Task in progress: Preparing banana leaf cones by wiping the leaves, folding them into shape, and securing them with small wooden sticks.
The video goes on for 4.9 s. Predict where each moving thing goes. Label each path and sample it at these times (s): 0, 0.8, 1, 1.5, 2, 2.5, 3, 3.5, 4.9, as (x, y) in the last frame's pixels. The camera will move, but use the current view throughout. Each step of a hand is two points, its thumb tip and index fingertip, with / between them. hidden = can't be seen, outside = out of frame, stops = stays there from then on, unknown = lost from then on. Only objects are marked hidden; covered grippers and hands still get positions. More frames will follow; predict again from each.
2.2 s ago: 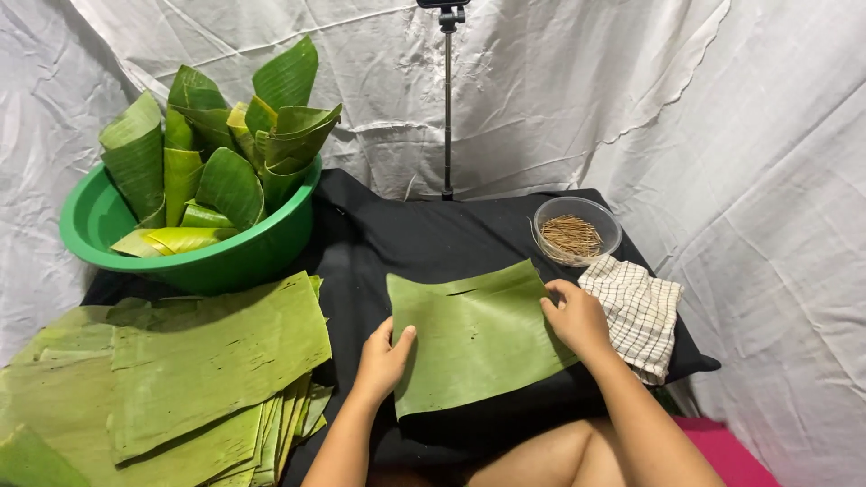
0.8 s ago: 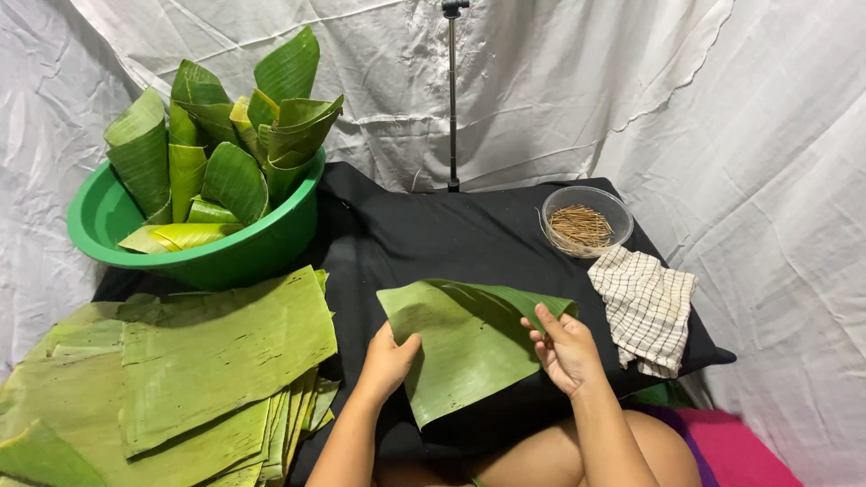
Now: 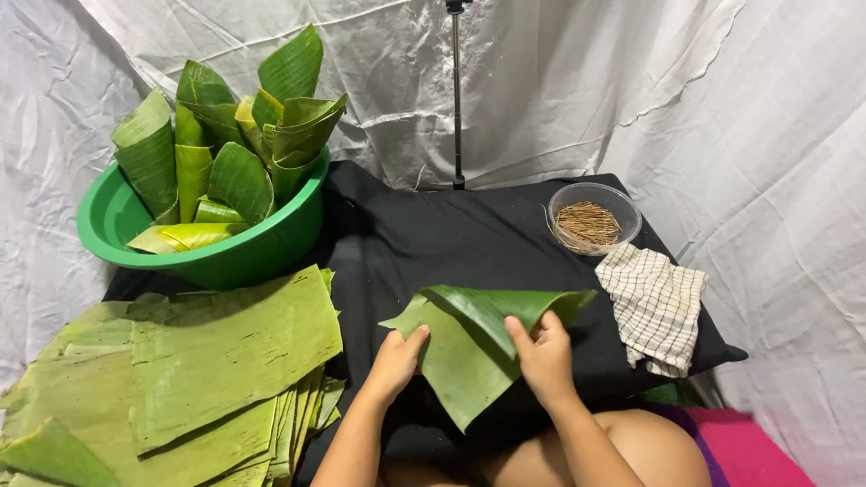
banana leaf piece: (476, 338) (475, 319) (476, 323) (486, 332) (484, 341) (493, 353) (522, 349) (525, 335) (523, 318)
left hand: (425, 328)/(406, 348) (421, 312)/(408, 282) (401, 306)/(407, 294) (408, 311)/(416, 311) (402, 314)/(402, 309) (491, 393)/(485, 306) (489, 385)/(485, 312) (499, 383)/(480, 298) (417, 348)/(422, 328)
right hand: (511, 321)/(517, 309) (555, 251)/(548, 257) (555, 254)/(547, 260) (516, 283)/(525, 288) (505, 359)/(529, 362) (507, 356)/(499, 340) (526, 364)/(516, 365) (540, 331)/(532, 322) (549, 352)/(547, 343)

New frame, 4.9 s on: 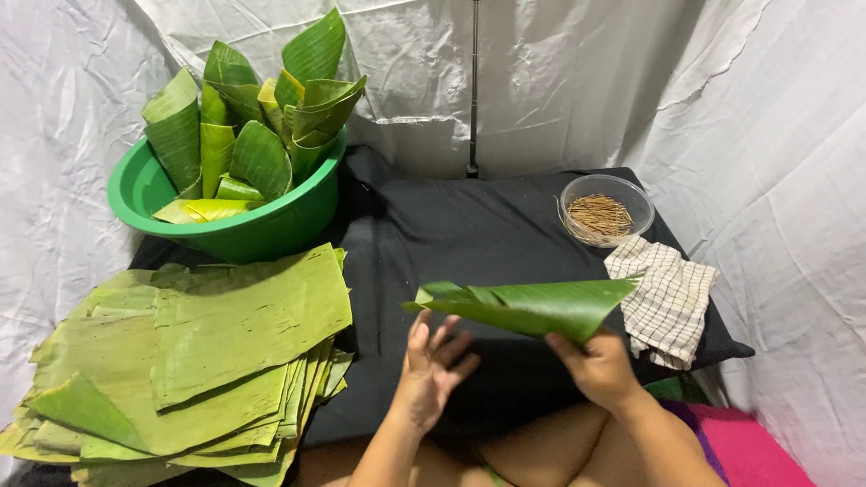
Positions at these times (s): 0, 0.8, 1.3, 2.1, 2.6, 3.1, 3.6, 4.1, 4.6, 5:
banana leaf piece: (528, 307) (488, 323) (525, 338) (499, 288) (521, 315) (524, 354) (505, 329) (501, 331) (500, 323) (527, 353)
left hand: (422, 329)/(428, 312) (443, 379)/(425, 316) (453, 343)/(450, 329) (419, 320)/(427, 308) (454, 326)/(452, 320) (434, 354)/(444, 346) (455, 360)/(462, 344) (451, 350)/(450, 327) (485, 367)/(486, 314) (478, 396)/(491, 330)
right hand: (552, 341)/(551, 333) (527, 342)/(519, 325) (520, 369)/(504, 335) (591, 335)/(583, 343) (611, 318)/(597, 297) (632, 267)/(587, 271) (566, 316)/(599, 317) (534, 333)/(541, 316) (521, 368)/(506, 351) (553, 376)/(530, 374)

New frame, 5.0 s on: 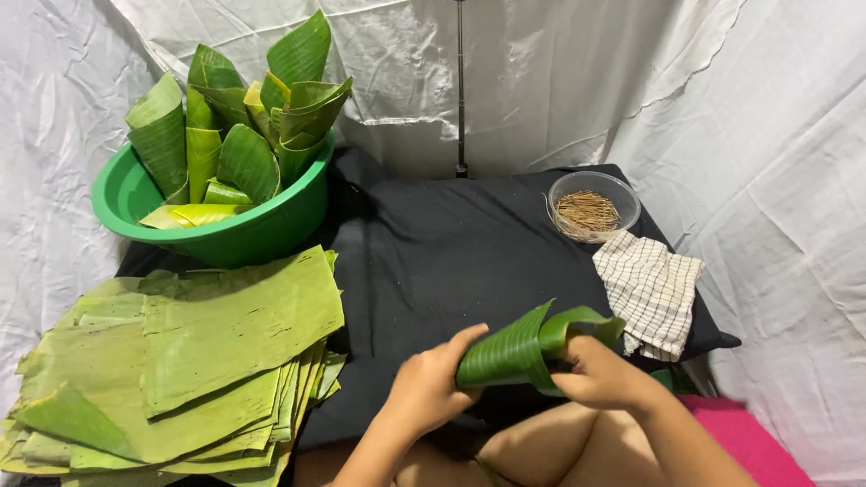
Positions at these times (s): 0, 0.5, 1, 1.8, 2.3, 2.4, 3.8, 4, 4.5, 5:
banana leaf piece: (521, 349) (516, 335) (518, 336) (519, 322) (523, 338) (521, 340) (521, 330) (524, 331) (520, 281) (522, 193)
left hand: (473, 393)/(485, 328) (469, 353)/(483, 416) (478, 350)/(496, 399) (502, 398)/(480, 346) (476, 413)/(471, 353) (478, 402)/(469, 351) (502, 392)/(468, 343) (499, 388)/(508, 360) (493, 341)/(503, 350) (529, 230)/(539, 225)
right hand: (547, 372)/(525, 370) (611, 282)/(568, 279) (494, 385)/(542, 308) (506, 381)/(552, 298) (530, 306)/(549, 333) (531, 309)/(547, 331) (515, 369)/(508, 302) (525, 371)/(509, 311) (557, 287)/(552, 237) (591, 223)/(579, 226)

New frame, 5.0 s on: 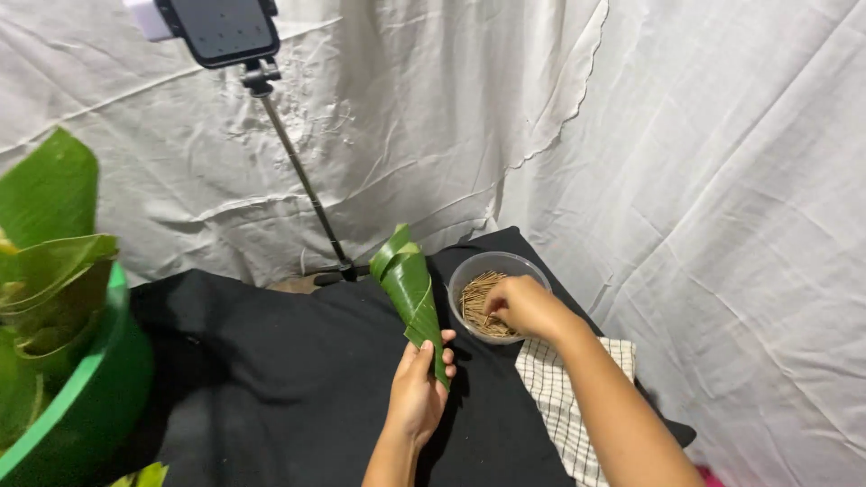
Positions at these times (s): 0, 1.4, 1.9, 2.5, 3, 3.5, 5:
banana leaf piece: (410, 295) (413, 276) (416, 275) (422, 269) (414, 262) (455, 269) (428, 345)
small wooden stick: hidden (440, 312) (437, 316) (436, 321) (433, 313) (444, 332) hidden
left hand: (428, 341)/(439, 329) (428, 331)/(442, 315) (431, 332)/(443, 318) (437, 333)/(448, 321) (442, 341)/(446, 317) (468, 353)/(462, 327) (350, 342)/(376, 317)
right hand: (498, 311)/(485, 317) (449, 311)/(447, 309) (442, 322)/(442, 319) (446, 318)/(451, 322) (452, 312)/(442, 300) (460, 309)/(471, 250) (469, 345)/(451, 334)

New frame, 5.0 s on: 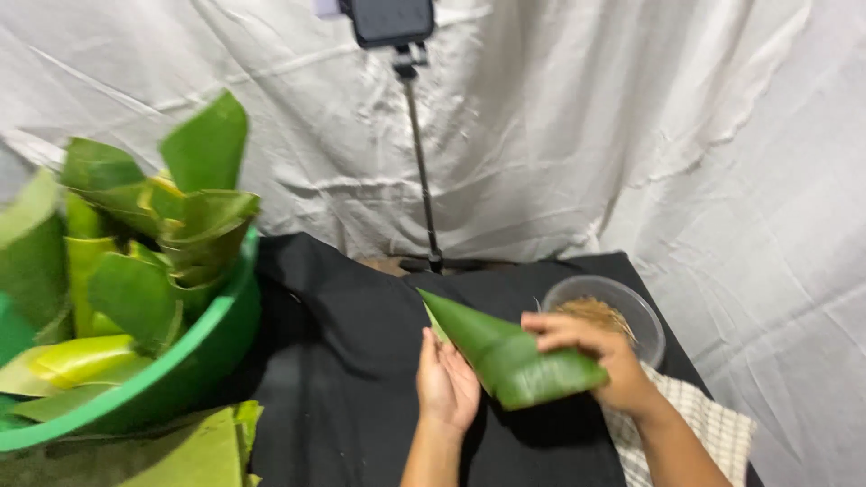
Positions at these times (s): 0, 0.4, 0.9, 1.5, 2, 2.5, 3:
banana leaf piece: (507, 354) (469, 375) (449, 470) outside (46, 328) (143, 288) (143, 288)
left hand: (427, 330)/(456, 312) (447, 334)/(477, 318) (406, 400)/(445, 407) outside/(108, 468) outside/(4, 305) (92, 314)/(147, 308) outside
right hand: (557, 369)/(538, 351) (501, 467)/(469, 426) outside/(467, 418) outside (79, 282)/(98, 244) (178, 274)/(222, 254) outside/(270, 439)

